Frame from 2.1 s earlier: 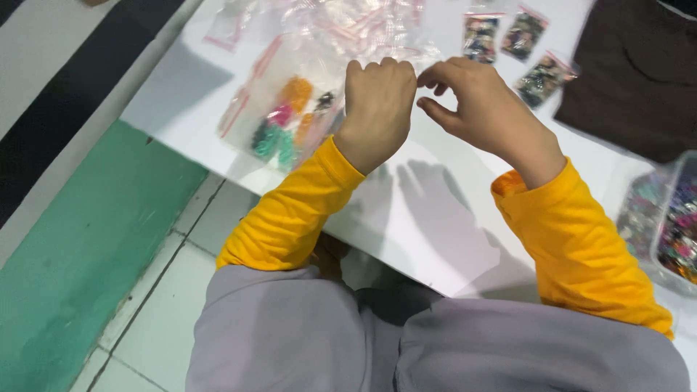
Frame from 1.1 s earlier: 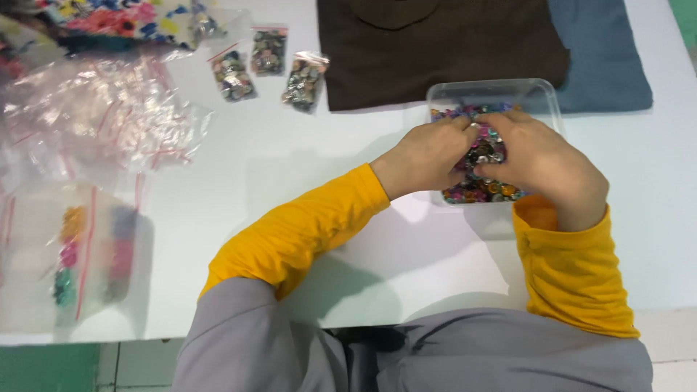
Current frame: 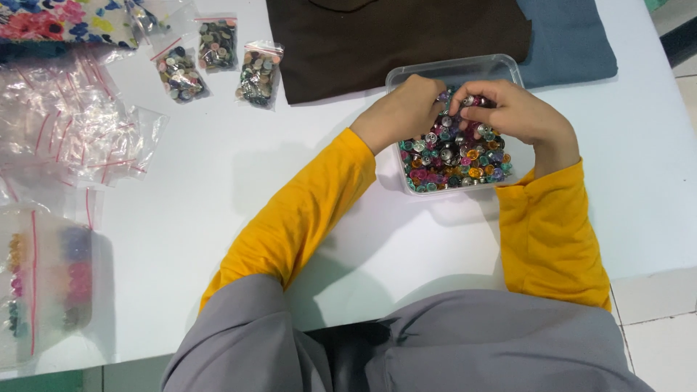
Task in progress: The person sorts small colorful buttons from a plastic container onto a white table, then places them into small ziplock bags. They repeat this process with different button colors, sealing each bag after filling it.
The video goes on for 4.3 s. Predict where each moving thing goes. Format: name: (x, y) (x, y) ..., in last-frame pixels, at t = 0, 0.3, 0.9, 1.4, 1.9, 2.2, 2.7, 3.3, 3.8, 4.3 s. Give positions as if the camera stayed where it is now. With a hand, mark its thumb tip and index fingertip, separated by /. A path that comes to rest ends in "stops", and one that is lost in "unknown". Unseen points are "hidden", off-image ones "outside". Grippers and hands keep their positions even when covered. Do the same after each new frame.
left hand: (437, 109)/(439, 111) (435, 115)/(444, 105) (428, 141)/(424, 133) (427, 138)/(426, 136) (436, 112)/(431, 125) (435, 104)/(439, 105) (433, 112)/(443, 109) (425, 102)/(437, 94) (423, 110)/(435, 97) (437, 100)/(442, 93)
right hand: (464, 112)/(450, 114) (462, 113)/(445, 104) (462, 121)/(455, 115) (461, 107)/(447, 97) (469, 115)/(453, 102) (459, 124)/(457, 113) (463, 121)/(458, 113) (450, 131)/(446, 117) (439, 138)/(442, 130) (469, 109)/(463, 98)

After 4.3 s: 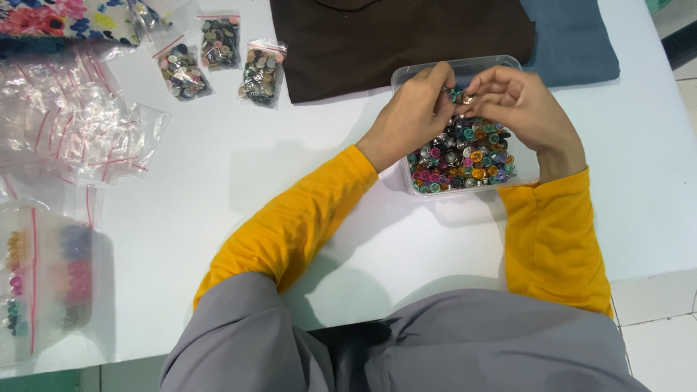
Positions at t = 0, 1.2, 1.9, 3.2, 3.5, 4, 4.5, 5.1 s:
round silver button: (450, 93) (449, 91) (447, 91) (293, 158) (296, 152) stops
left hand: (441, 99)/(446, 91) (446, 101)/(449, 93) (446, 103)/(450, 93) (292, 153)/(295, 147) (297, 149)/(299, 141) (294, 147)/(292, 142) (293, 147)/(290, 143) (389, 125)/(391, 114)
right hand: (472, 108)/(467, 97) (439, 139)/(440, 121) (445, 132)/(444, 119) (321, 150)/(317, 151) (324, 149)/(322, 149) (317, 147)/(316, 143) (311, 145)/(311, 140) (413, 117)/(416, 114)

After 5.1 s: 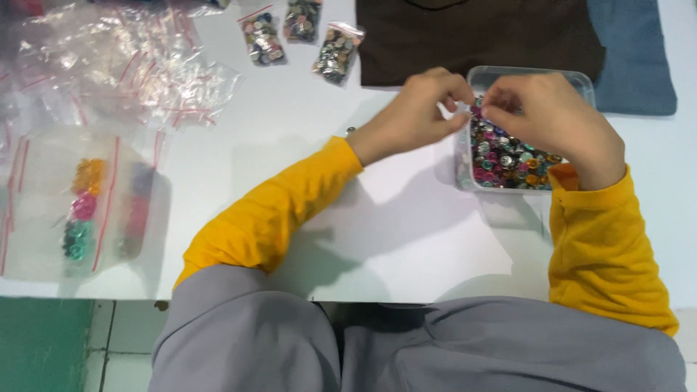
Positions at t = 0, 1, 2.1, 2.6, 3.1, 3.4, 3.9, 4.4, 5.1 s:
round silver button: hidden hidden hidden hidden hidden (512, 116) (512, 115) (514, 109) (365, 109)
round silver button: hidden hidden hidden hidden hidden hidden (513, 127) (514, 125) (396, 114)
left hand: (463, 116)/(468, 106) (486, 121)/(484, 122) (492, 136)/(505, 130) (494, 141)/(513, 124) (504, 141)/(511, 132) (504, 121)/(520, 114) (509, 115)/(516, 116) (513, 109)/(516, 112) (367, 112)/(366, 106)
right hand: (485, 113)/(487, 112) (517, 131)/(509, 116) (529, 123)/(513, 123) (528, 127)/(518, 124) (517, 142)/(511, 136) (507, 136)/(512, 129) (513, 129)/(511, 132) (518, 129)/(514, 119) (399, 111)/(392, 113)

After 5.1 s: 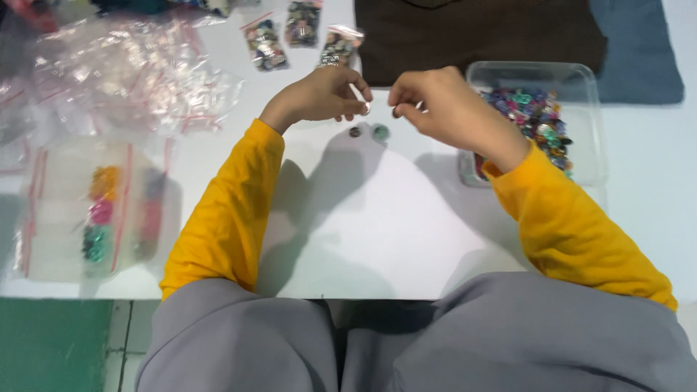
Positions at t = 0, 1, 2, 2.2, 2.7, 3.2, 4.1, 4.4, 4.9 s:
round silver button: (366, 108) (309, 134) stops
round silver button: (395, 111) (335, 132) stops
left hand: (367, 110)/(367, 105) (308, 133)/(308, 134) (311, 119)/(307, 117) (326, 96)/(323, 93) (476, 117)/(478, 109) (480, 137)/(481, 135) (503, 108)/(491, 120) (498, 118)/(495, 123) (501, 127)/(499, 118)
right hand: (398, 108)/(391, 111) (337, 125)/(336, 131) (335, 110)/(333, 117) (347, 86)/(350, 95) (496, 120)/(504, 120) (504, 161)/(504, 132) (529, 134)/(517, 130) (520, 128)/(513, 116) (522, 100)/(516, 109)

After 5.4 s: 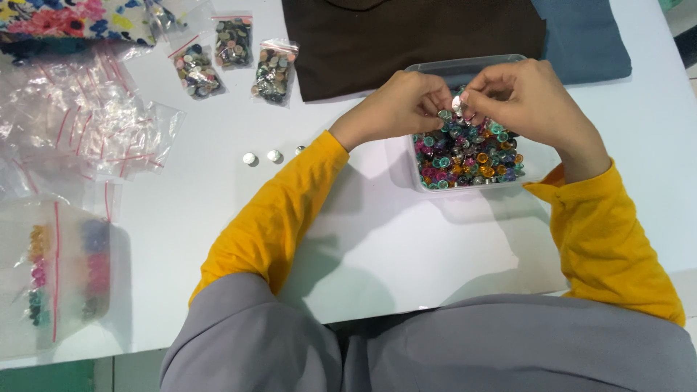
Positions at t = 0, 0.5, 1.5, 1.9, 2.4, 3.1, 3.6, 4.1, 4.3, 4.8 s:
round silver button: (443, 114) (335, 132) (302, 170) stops
round silver button: (457, 103) (364, 139) (334, 166) (334, 167) (333, 166) (332, 162) (332, 162) (332, 162) (332, 162) hidden
left hand: (439, 126)/(446, 114) (332, 142)/(339, 137) (301, 172)/(294, 167) (304, 171)/(297, 169) (303, 173)/(295, 169) (304, 162)/(296, 157) (432, 152)/(433, 134) (430, 128)/(435, 127) (429, 126)/(436, 129) (433, 126)/(435, 122)
right hand: (459, 100)/(462, 114) (368, 136)/(367, 137) (336, 160)/(341, 162) (334, 160)/(339, 161) (336, 158)/(340, 158) (342, 148)/(346, 149) (449, 118)/(448, 114) (449, 142)/(450, 111) (447, 135)/(448, 109) (462, 129)/(460, 130)

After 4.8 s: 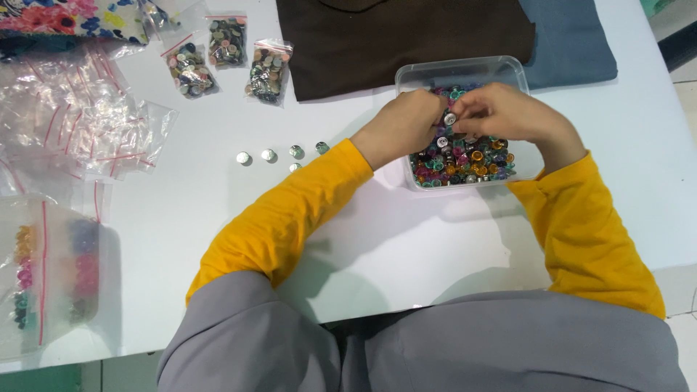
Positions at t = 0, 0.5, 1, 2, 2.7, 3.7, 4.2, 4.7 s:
left hand: (426, 126)/(429, 123) (442, 117)/(438, 115) (432, 126)/(426, 120) (430, 132)/(438, 118) (426, 131)/(431, 119) (435, 130)/(438, 117) (435, 118)/(440, 121) (452, 115)/(449, 117)
right hand: (455, 129)/(453, 130) (452, 122)/(449, 121) (465, 121)/(460, 117) (469, 131)/(465, 128) (450, 133)/(445, 122) (473, 145)/(468, 128) (466, 114)/(464, 131) (463, 107)/(466, 134)

